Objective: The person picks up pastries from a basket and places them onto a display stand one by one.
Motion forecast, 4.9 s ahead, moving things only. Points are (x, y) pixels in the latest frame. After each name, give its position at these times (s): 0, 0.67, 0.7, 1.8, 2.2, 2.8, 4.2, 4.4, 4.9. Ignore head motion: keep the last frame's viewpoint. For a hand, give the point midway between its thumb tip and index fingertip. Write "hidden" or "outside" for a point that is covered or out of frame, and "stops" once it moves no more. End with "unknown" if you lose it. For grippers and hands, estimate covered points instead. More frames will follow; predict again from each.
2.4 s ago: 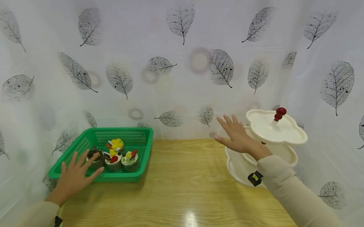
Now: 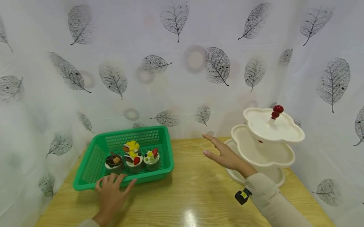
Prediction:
green plastic basket: (126, 157) (160, 156) (162, 156) (186, 155) (191, 154) stops
pastry cup with kiwi and strawberry slice: (152, 160) (181, 162) (183, 161) (206, 161) (210, 160) (210, 160) (209, 160) (209, 159) (210, 150)
pastry cup with strawberry and chocolate stick: (134, 161) (164, 162) (166, 162) (190, 160) (193, 160) stops
chocolate-topped pastry cup: (114, 164) (145, 161) (147, 161) (170, 159) (174, 159) stops
mango-topped pastry cup: (132, 148) (162, 147) (163, 147) (186, 146) (189, 145) stops
left hand: (131, 181) (164, 180) (165, 180) (194, 177) (199, 177) (195, 177) (189, 178) stops
right hand: (203, 144) (210, 145) (210, 145) (213, 149) (213, 148) (212, 151) (211, 158) (211, 158) (212, 146)

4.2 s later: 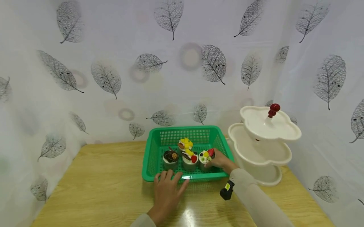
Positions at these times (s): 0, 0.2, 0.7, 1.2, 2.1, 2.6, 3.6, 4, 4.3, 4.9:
pastry cup with kiwi and strawberry slice: (206, 160) (206, 159) (207, 149) (209, 140) (228, 118) (253, 113) (290, 117) (290, 121) (291, 123) (288, 124)
right hand: (208, 158) (208, 158) (209, 146) (209, 137) (228, 117) (254, 112) (293, 115) unknown

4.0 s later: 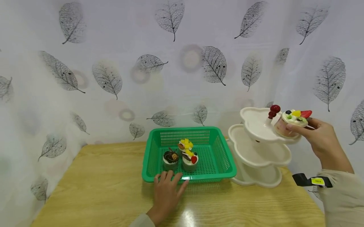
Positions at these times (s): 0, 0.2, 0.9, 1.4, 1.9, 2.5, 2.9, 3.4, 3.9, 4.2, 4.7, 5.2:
pastry cup with strawberry and chocolate stick: (190, 161) (190, 161) (190, 161) (190, 161) (190, 161) (190, 161) (190, 161) (190, 161) (190, 160) (190, 160) (190, 160) (192, 150)

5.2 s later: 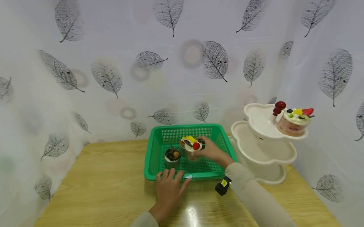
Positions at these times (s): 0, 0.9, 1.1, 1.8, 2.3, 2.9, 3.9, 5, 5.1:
pastry cup with strawberry and chocolate stick: (193, 148) (202, 128) (207, 125) (238, 113) (262, 110) (270, 116) (269, 119) stops
right hand: (193, 146) (203, 126) (209, 123) (242, 112) (267, 109) (274, 115) (273, 119) stops

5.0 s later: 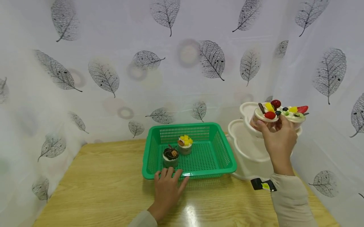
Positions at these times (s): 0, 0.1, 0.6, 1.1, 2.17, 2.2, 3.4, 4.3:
right hand: (270, 118) (269, 119) (261, 112) (200, 130) (174, 155) (174, 155) (173, 158) (173, 151)

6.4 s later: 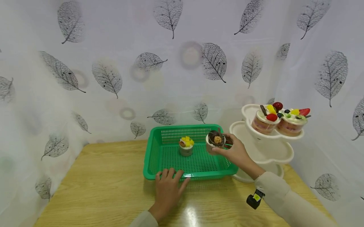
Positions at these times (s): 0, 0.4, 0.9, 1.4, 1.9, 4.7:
chocolate-topped pastry cup: (216, 142) (226, 144) (238, 142) (243, 143) (245, 148) (282, 149)
right hand: (218, 141) (229, 144) (242, 141) (247, 142) (249, 146) (286, 147)

